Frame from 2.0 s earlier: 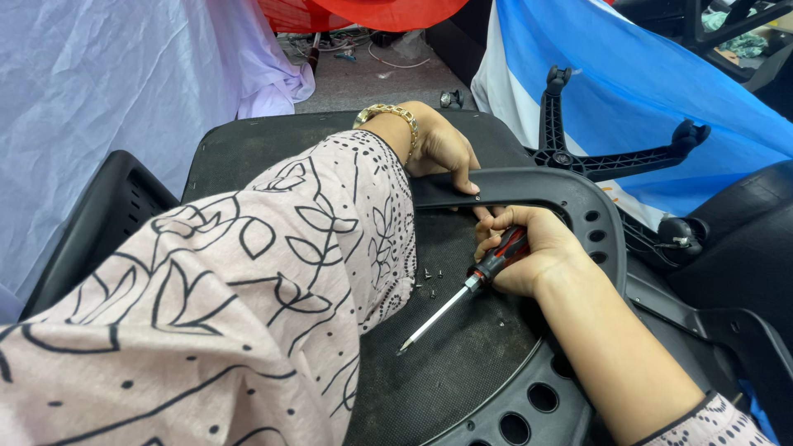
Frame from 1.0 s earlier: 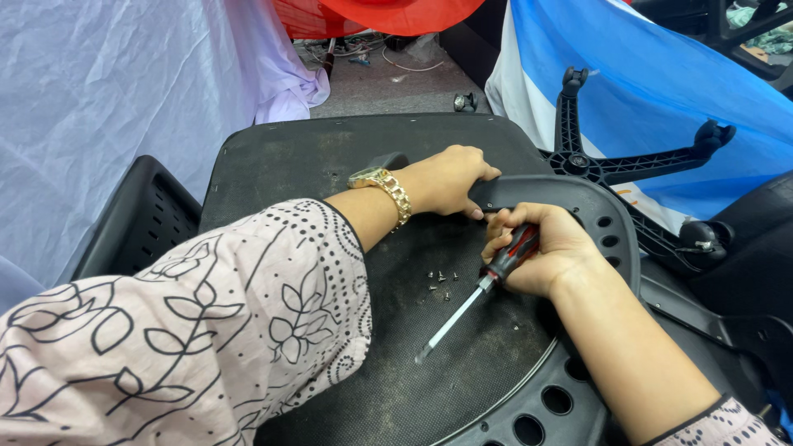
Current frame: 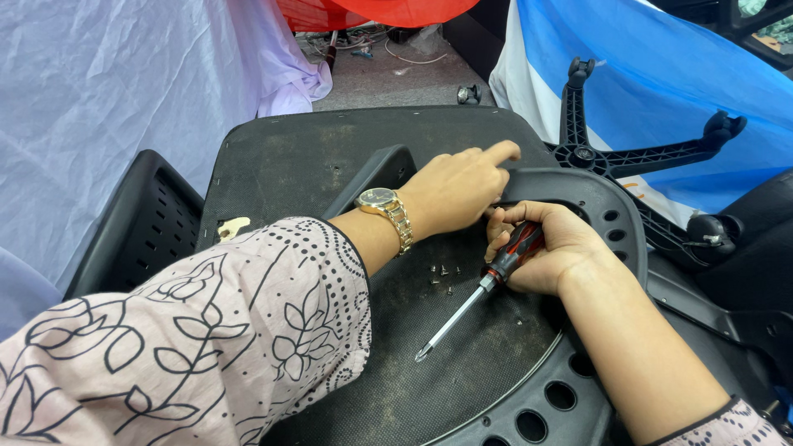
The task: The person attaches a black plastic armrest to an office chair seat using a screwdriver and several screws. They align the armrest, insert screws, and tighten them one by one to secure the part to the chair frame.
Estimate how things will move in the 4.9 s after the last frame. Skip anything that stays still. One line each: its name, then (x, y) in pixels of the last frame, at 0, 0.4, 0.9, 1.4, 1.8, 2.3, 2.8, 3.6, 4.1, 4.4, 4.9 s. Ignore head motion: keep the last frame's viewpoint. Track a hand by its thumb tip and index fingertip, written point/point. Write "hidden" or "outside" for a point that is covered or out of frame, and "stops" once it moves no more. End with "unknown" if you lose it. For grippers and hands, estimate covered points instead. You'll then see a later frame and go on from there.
red and black screwdriver: (489, 281) (487, 277) (491, 289) (487, 302) (488, 279) (480, 276) (477, 279) (481, 269) (587, 142) (591, 107) (552, 99)
black plastic armrest with round holes: (595, 196) (591, 192) (589, 187) (588, 190) (586, 190) (585, 193) (584, 189) (582, 183) (571, 179) stops
left hand: (494, 196)/(486, 193) (477, 197)/(478, 186) (485, 205)/(481, 200) (476, 206)/(486, 164) (471, 203)/(487, 176) (482, 197)/(482, 187) (487, 194)/(482, 194) (464, 190)/(475, 205) (476, 198)/(487, 200) (478, 198)/(494, 197) (478, 197)/(498, 197)
right hand: (505, 213)/(498, 210) (504, 210)/(490, 207) (495, 205)/(494, 208) (492, 217)/(492, 210) (493, 205)/(480, 201) (493, 203)/(486, 200) (488, 208)/(491, 201) (501, 197)/(507, 199) (627, 64)/(637, 56) (626, 31)/(662, 11) (560, 56)/(619, 15)

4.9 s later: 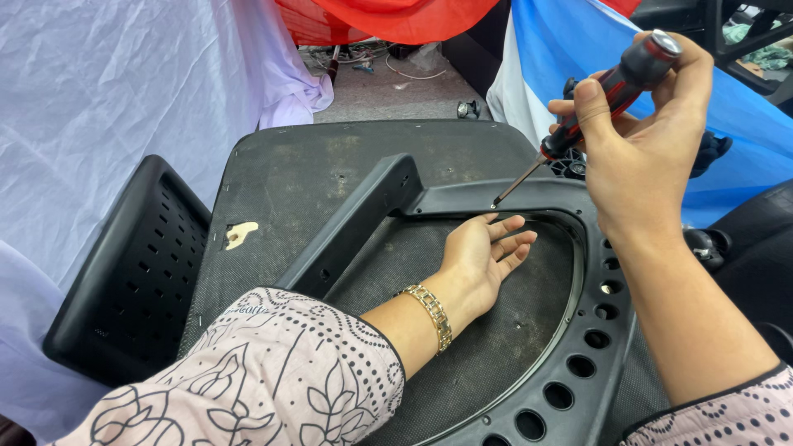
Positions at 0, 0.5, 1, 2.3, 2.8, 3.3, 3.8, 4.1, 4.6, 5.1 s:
red and black screwdriver: (572, 130) (574, 132) (635, 143) (693, 302) (692, 301) (698, 291) (650, 340) (577, 271) stops
black plastic armrest with round holes: (582, 201) (581, 203) (588, 207) (589, 209) (592, 214) (597, 208) (611, 189) (603, 194) (600, 190) (590, 192)
left hand: (490, 218)/(509, 218) (487, 223)/(504, 217) (492, 245)/(495, 254) (509, 236)/(501, 185) (500, 234)/(499, 192) (505, 220)/(515, 190) (519, 202)/(548, 150) (510, 207)/(543, 154) (503, 204)/(516, 165) (503, 205)/(500, 171)
right hand: (581, 91)/(640, 57) (595, 76)/(650, 45) (675, 89)/(724, 78) (665, 206)/(621, 243) (646, 219)/(631, 229) (653, 206)/(649, 231) (639, 239)/(606, 233) (633, 259)/(602, 253) (522, 206)/(498, 204) (523, 190)/(497, 185)

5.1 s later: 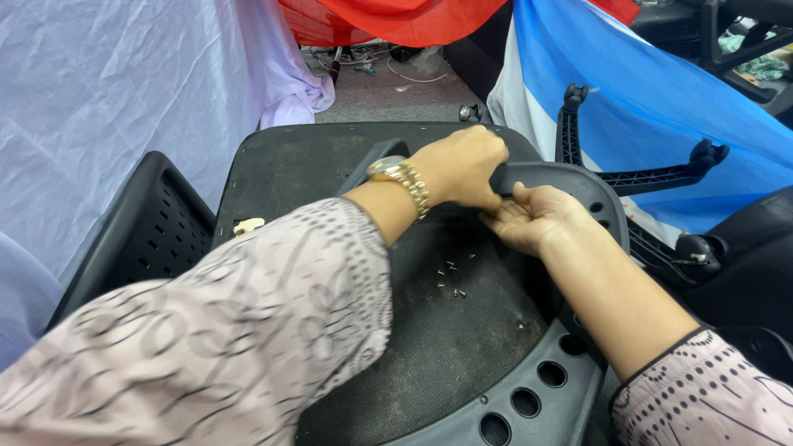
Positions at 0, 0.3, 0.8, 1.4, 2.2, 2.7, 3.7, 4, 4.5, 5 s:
left hand: (495, 199)/(492, 165) (461, 219)/(468, 223) (415, 206)/(415, 199) (412, 208)/(413, 202) (420, 182)/(432, 189) (438, 176)/(447, 187) (433, 173)/(442, 189) (433, 172)/(445, 189) (432, 174)/(444, 188) (411, 178)/(434, 188)
right hand: (517, 184)/(491, 180) (519, 187)/(505, 185) (498, 179)/(476, 185) (472, 194)/(461, 197) (494, 194)/(476, 193) (486, 206)/(473, 193) (574, 164)/(554, 181) (569, 168)/(559, 180) (568, 179)/(564, 187) (542, 188)/(560, 167)

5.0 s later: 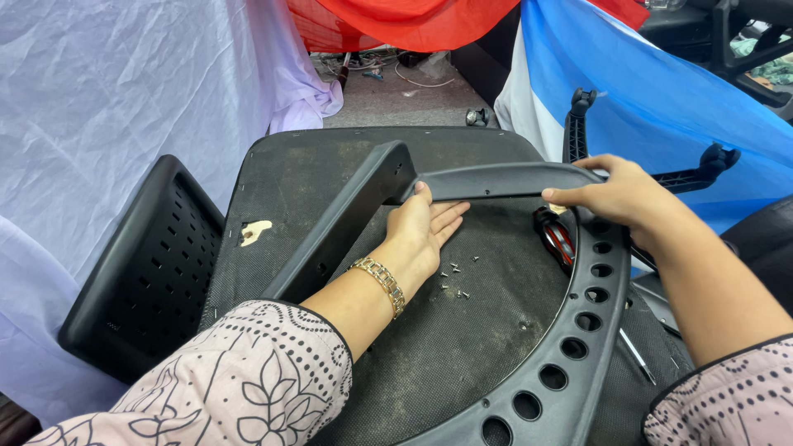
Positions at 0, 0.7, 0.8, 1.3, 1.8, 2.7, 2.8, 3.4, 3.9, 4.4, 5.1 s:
small silver screw: hidden hidden hidden hidden (463, 272) (405, 195) (404, 195) (405, 196) (406, 194) stops
left hand: (421, 185)/(444, 194) (417, 199)/(434, 200) (417, 204)/(429, 201) (420, 204)/(432, 208) (433, 214)/(437, 205) (422, 226)/(427, 204) (422, 225)/(428, 204) (421, 229)/(428, 210) (417, 227)/(426, 207) (418, 228)/(424, 205) (413, 232)/(419, 210)
right hand: (554, 195)/(572, 175) (448, 349)/(448, 308) (455, 332)/(456, 311) (468, 316)/(461, 297) (473, 299)/(460, 278) (420, 196)/(431, 165) (419, 197)/(434, 164) (420, 199)/(430, 161) (422, 200)/(429, 159) (422, 193)/(434, 165) (621, 277)/(608, 250)

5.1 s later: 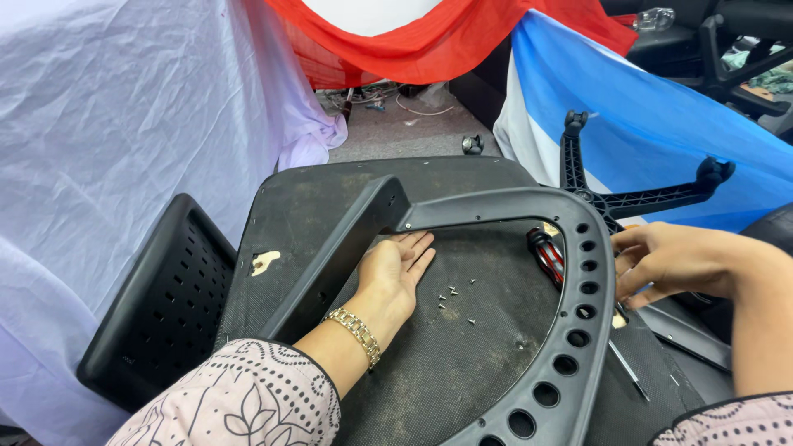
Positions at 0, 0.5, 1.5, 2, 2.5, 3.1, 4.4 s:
red and black screwdriver: (554, 266) (557, 262) (636, 279) (512, 152) (472, 139) (455, 137) (411, 126)
black plastic armrest with round holes: (565, 208) (562, 204) (535, 190) (536, 201) (559, 204) (557, 199) (553, 199)
small silver screw: (408, 225) (408, 225) (408, 225) (408, 225) (408, 225) (408, 225) (390, 215)
left hand: (409, 255)/(415, 233) (406, 248)/(414, 232) (392, 245)/(391, 219) (400, 239)/(406, 223) (406, 248)/(420, 234) (407, 252)/(415, 225) (406, 251)/(414, 226)
right hand: (613, 291)/(601, 265) (595, 297)/(579, 252) (614, 223)/(615, 244) (553, 109)/(529, 110) (500, 118)/(504, 116) (461, 134)/(490, 113) (427, 123)/(423, 102)

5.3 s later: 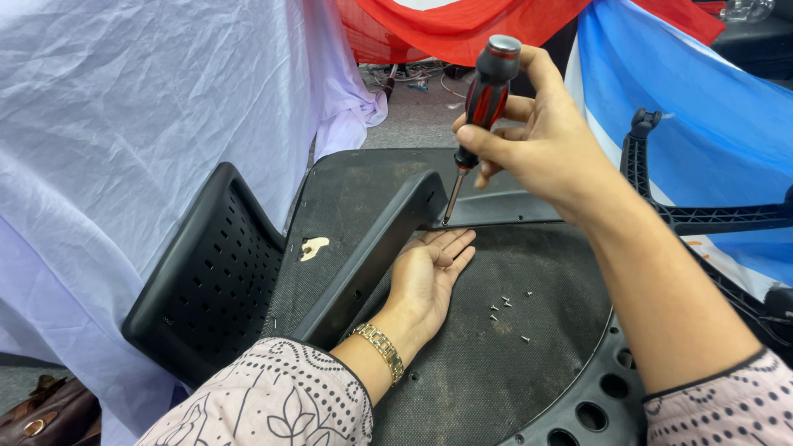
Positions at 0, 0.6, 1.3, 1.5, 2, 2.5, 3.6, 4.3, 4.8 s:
red and black screwdriver: (473, 134) (470, 133) (471, 136) (475, 132) (469, 125) (467, 124) (471, 146) (477, 159) (469, 149)
black plastic armrest with round holes: (595, 217) (586, 211) (605, 216) (605, 214) (607, 213) (609, 211) (618, 218) (618, 218) (600, 219)
small silver screw: (444, 223) (443, 225) (443, 223) (445, 222) (445, 219) (447, 216) (460, 218) (473, 223) (450, 226)
right hand: (462, 129)/(482, 78) (467, 132)/(473, 90) (458, 128)/(488, 94) (463, 121)/(484, 69) (455, 123)/(489, 76) (458, 126)/(488, 77) (466, 140)/(476, 84) (478, 145)/(479, 88) (472, 112)/(484, 65)

